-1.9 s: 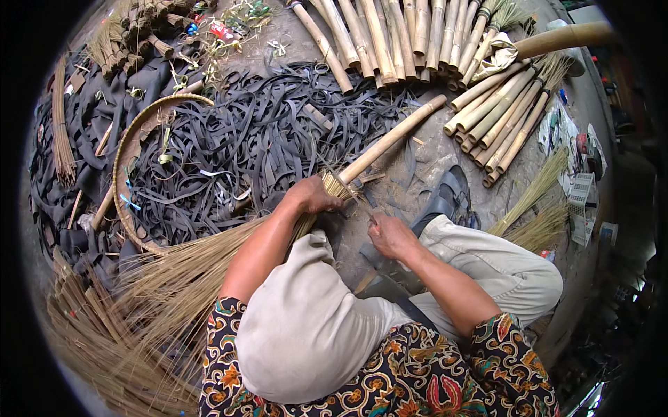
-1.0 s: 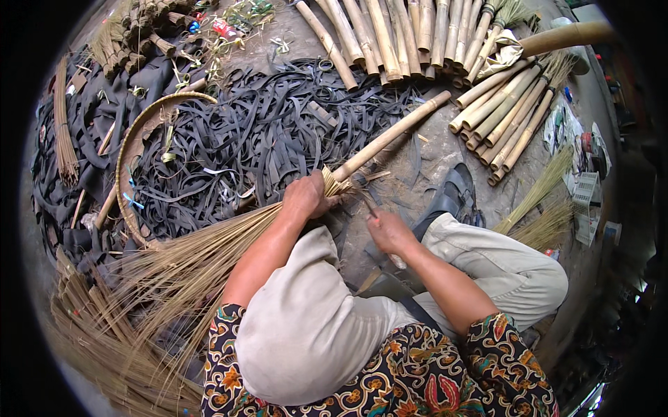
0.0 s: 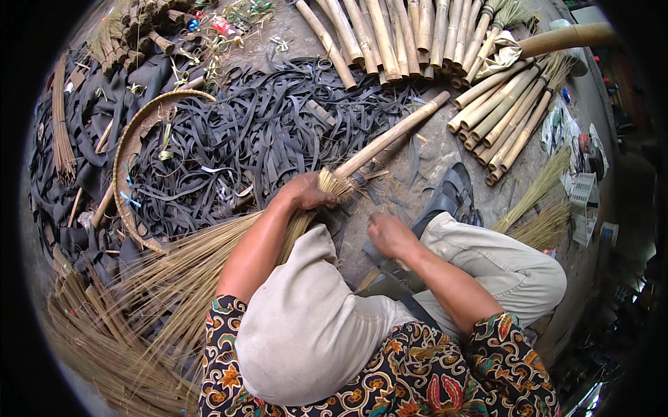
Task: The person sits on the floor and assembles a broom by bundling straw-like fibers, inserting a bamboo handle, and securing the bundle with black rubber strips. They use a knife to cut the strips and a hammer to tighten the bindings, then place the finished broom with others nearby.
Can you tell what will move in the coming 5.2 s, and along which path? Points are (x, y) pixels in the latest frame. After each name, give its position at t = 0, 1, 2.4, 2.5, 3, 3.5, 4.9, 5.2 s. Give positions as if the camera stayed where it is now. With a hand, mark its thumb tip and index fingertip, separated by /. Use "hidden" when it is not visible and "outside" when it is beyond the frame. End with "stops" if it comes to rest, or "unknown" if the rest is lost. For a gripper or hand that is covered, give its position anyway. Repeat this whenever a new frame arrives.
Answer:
straw broom with bamboo handle: (324, 186) (324, 186) (321, 187) (324, 185) (322, 188) (319, 192) (300, 202) (303, 199)
knife with red and white handle: (365, 206) (365, 205) (366, 206) (369, 202) (366, 191) (370, 194) (398, 165) (398, 165)
left hand: (335, 206)/(328, 188) (333, 206)/(322, 195) (329, 203)/(312, 184) (330, 207)/(320, 189) (333, 206)/(316, 196) (341, 200)/(325, 196) (306, 221)/(290, 187) (328, 199)/(316, 188)
right hand: (372, 222)/(377, 228) (375, 222)/(379, 223) (365, 217)/(371, 221) (366, 217)/(371, 220) (365, 215)/(370, 218) (369, 211)/(369, 216) (334, 196)/(322, 178) (336, 193)/(312, 161)

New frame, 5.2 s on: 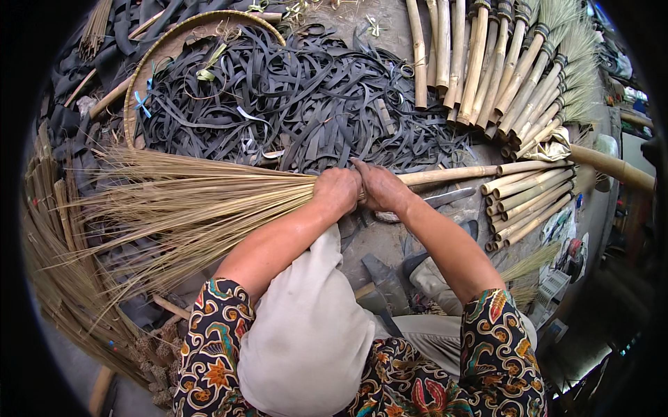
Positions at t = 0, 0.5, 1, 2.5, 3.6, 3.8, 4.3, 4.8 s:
straw broom with bamboo handle: (329, 189) (335, 191) (343, 193) (332, 187) (342, 194) stops
black rubber strip: hidden hidden hidden hidden (402, 157) (407, 198) (385, 186) (379, 186)
left hand: (354, 201)/(347, 184) (355, 205)/(350, 191) (350, 214)/(346, 199) (358, 199)/(358, 187) (347, 197)/(345, 188) (344, 192)/(345, 187) (347, 205)/(344, 185) (352, 209)/(346, 180)
right hand: (363, 198)/(355, 157) (369, 198)/(366, 179) (356, 204)/(349, 172) (371, 200)/(365, 170) (403, 164)/(401, 157) (408, 206)/(401, 188) (387, 202)/(385, 192) (381, 203)/(372, 208)

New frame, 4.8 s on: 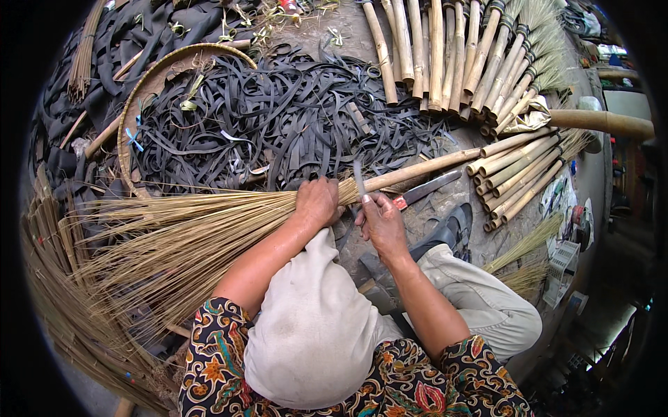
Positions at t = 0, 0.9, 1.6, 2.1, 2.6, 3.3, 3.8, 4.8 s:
straw broom with bamboo handle: (329, 195) (327, 192) (337, 212) (330, 199) (334, 198) (334, 202) (328, 192) (331, 195)
black rubber strip: (360, 182) (350, 210) (352, 207) (344, 184) (353, 191) (358, 194) (353, 184) (358, 188)
left hand: (341, 211)/(331, 184) (332, 199)/(328, 183) (358, 233)/(347, 224) (344, 209)/(333, 197) (351, 203)/(340, 186) (351, 213)/(348, 206) (339, 210)/(330, 181) (357, 210)/(333, 185)
right hand: (364, 198)/(357, 205) (363, 240)/(362, 251) (358, 192)/(358, 180) (338, 174)/(358, 174) (355, 189)/(353, 198) (366, 198)/(360, 214) (358, 185)/(352, 195) (367, 188)/(360, 204)

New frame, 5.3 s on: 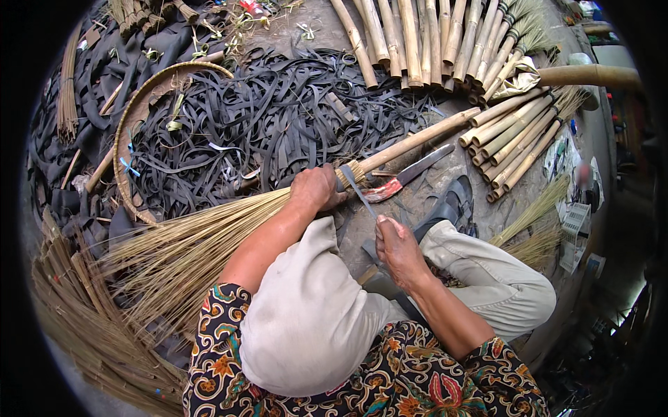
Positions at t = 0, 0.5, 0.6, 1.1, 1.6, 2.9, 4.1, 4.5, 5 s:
straw broom with bamboo handle: (324, 187) (326, 186) (323, 186) (330, 204) (322, 188) (323, 184) stops
knife with red and white handle: (405, 177) (405, 177) (405, 177) (405, 177) (405, 177) (405, 177) (375, 194) (394, 185) (383, 196)
black rubber strip: (356, 188) (355, 186) (352, 186) (348, 198) (340, 176) (342, 173) (338, 174) (340, 172) (335, 177)
left hand: (343, 197)/(323, 178) (347, 185)/(321, 173) (346, 183)/(323, 174) (348, 208)/(343, 200) (347, 191)/(331, 179) (345, 183)/(325, 176) (342, 190)/(323, 175) (343, 186)/(324, 171) (338, 190)/(321, 169)
right hand: (377, 218)/(381, 235) (375, 220)/(377, 238) (374, 227)/(377, 245) (359, 191)/(359, 187) (349, 166)/(349, 154) (347, 188)/(354, 183) (385, 204)/(391, 211) (381, 213)/(383, 214) (381, 208)/(383, 215)

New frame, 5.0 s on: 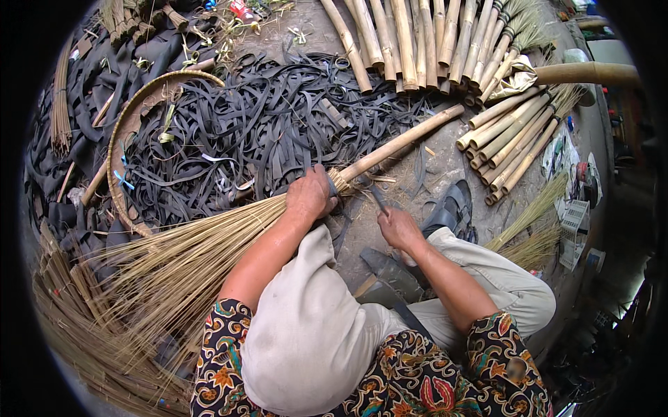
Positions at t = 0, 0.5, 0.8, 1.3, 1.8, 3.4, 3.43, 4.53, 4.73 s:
knife with red and white handle: (380, 204) (371, 210) (379, 205) (372, 209) (367, 210) (377, 211) stops
left hand: (334, 199)/(317, 178) (334, 203)/(316, 181) (336, 200)/(316, 182) (336, 200)/(315, 176) (332, 200)/(315, 172) (330, 200)/(313, 174) (331, 200)/(313, 174) (325, 212)/(306, 180) (329, 209)/(311, 174)

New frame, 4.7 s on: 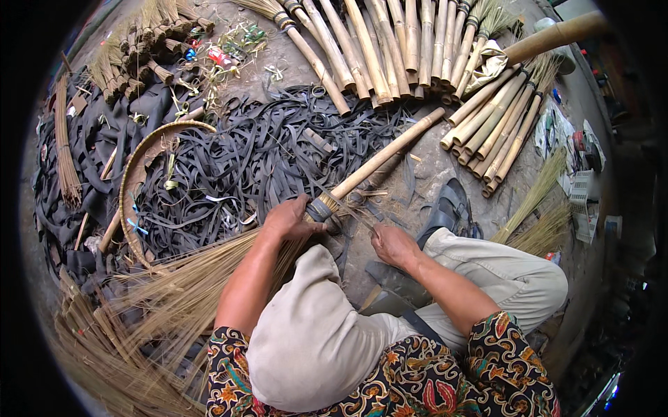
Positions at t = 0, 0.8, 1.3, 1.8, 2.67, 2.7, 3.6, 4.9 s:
knife with red and white handle: (364, 222) (388, 197) stops
black rubber strip: (318, 210) (314, 212) (324, 216) (324, 210) (325, 201) (324, 201) (329, 201) (325, 196)
black rubber strip: hidden hidden hidden hidden hidden hidden (359, 193) (328, 226)
left hand: (327, 230)/(306, 200) (313, 245)/(293, 214) (314, 245)/(299, 218) (308, 239)/(297, 218) (315, 246)/(293, 215) (315, 247)/(290, 215) (316, 242)/(294, 211) (311, 233)/(297, 210)
right hand: (376, 234)/(379, 235) (318, 226)/(315, 212) (323, 168)/(337, 164) (308, 211)/(314, 206) (404, 190)/(405, 185) (392, 193)/(394, 189) (376, 200)/(374, 199) (350, 252)/(346, 264)

